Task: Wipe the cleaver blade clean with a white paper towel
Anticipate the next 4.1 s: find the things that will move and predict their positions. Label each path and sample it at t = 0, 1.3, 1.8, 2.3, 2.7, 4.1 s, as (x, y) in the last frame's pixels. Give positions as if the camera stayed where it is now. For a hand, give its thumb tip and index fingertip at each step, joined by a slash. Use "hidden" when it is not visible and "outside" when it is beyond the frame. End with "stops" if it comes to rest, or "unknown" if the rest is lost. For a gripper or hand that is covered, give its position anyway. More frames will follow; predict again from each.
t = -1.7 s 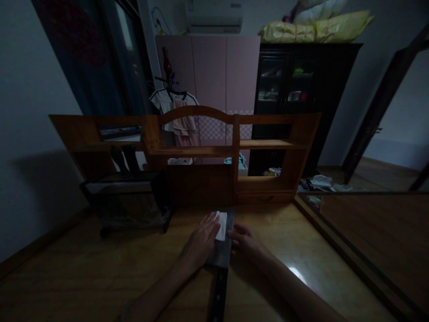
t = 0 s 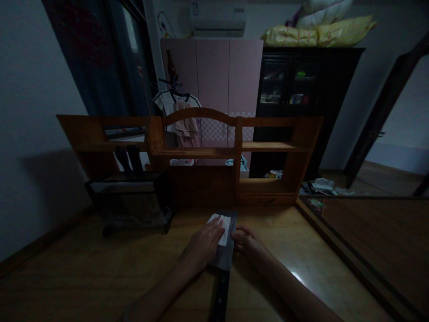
white paper towel: (222, 229) (223, 232) (224, 247) (222, 242) (224, 247) (232, 243)
left hand: (222, 232)/(227, 222) (224, 234)/(229, 226) (226, 236)/(232, 237) (221, 230)/(226, 232) (226, 234)/(232, 236) (232, 247)/(239, 237)

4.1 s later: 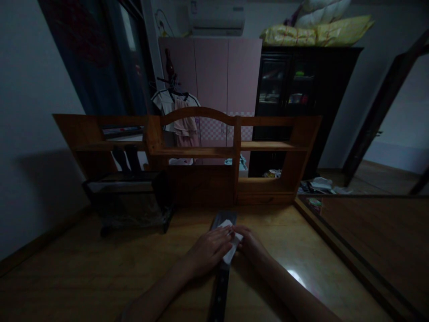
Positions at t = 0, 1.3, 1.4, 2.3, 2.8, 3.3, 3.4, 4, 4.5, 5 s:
steel cleaver with black handle: (223, 266) (223, 262) (223, 262) (224, 262) (224, 262) (223, 265) (223, 266) (223, 263) (228, 254) (230, 251)
white paper towel: (231, 242) (234, 242) (233, 242) (234, 246) (235, 246) (234, 247) (234, 244) (234, 239) (223, 231) (234, 249)
left hand: (231, 246)/(238, 236) (232, 263)/(240, 235) (231, 262)/(240, 235) (235, 266)/(242, 238) (236, 265)/(243, 238) (236, 255)/(243, 241) (235, 254)/(242, 240) (230, 245)/(241, 232) (220, 231)/(228, 221) (232, 252)/(245, 242)

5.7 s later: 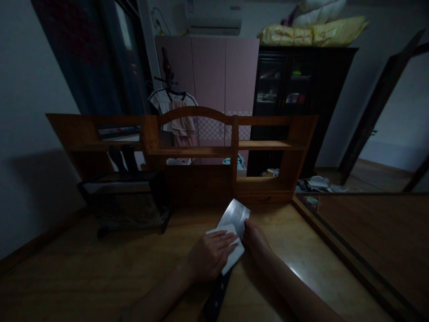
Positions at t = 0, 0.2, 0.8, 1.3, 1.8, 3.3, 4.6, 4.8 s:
white paper towel: (230, 248) (230, 249) (226, 244) (228, 251) (224, 243) (222, 241) (227, 242) (232, 252)
left hand: (228, 254)/(241, 246) (229, 251)/(240, 244) (221, 247)/(235, 238) (226, 252)/(238, 251) (222, 243)/(233, 238) (220, 240)/(231, 243) (224, 242)/(235, 239) (229, 253)/(242, 254)

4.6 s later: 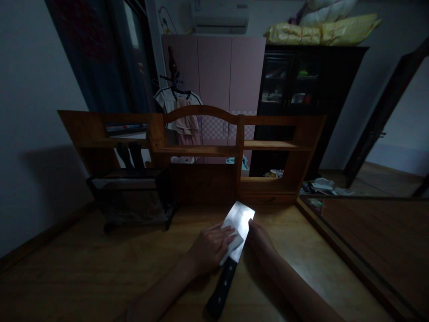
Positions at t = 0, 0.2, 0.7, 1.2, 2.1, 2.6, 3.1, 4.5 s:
white paper towel: (231, 241) (236, 251) (237, 252) (226, 234) (234, 249) (226, 235) (229, 228) (235, 237)
left hand: (228, 241)/(239, 238) (234, 253)/(246, 254) (233, 251)/(245, 252) (228, 238)/(238, 233) (230, 244)/(243, 245) (228, 236)/(238, 234) (229, 239)/(240, 227) (234, 247)/(247, 235)

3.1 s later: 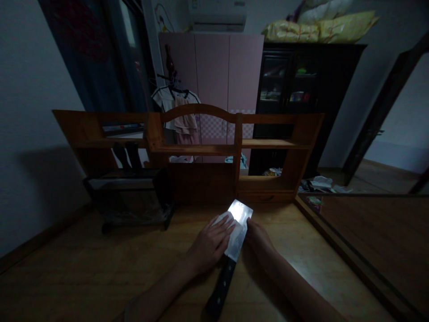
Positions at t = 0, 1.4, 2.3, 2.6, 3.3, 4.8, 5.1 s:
white paper towel: (228, 227) (234, 236) (232, 232) (231, 229) (226, 226) (234, 234) (234, 234)
left hand: (228, 238)/(238, 226) (233, 245)/(245, 233) (232, 242)/(239, 227) (231, 240)/(237, 225) (224, 232)/(230, 218) (234, 249)/(242, 230) (233, 247)/(243, 231)

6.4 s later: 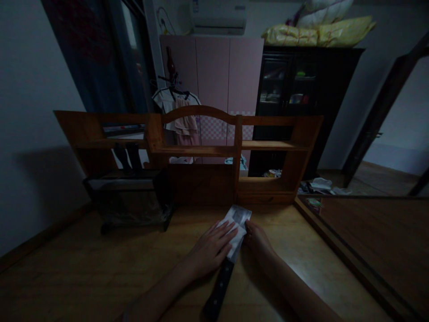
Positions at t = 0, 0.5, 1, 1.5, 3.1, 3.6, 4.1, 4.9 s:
left hand: (232, 246)/(240, 231) (232, 246)/(240, 231) (233, 246)/(240, 230) (226, 237)/(234, 225) (237, 249)/(246, 235) (227, 237)/(233, 228) (231, 240)/(237, 228) (233, 245)/(243, 231)

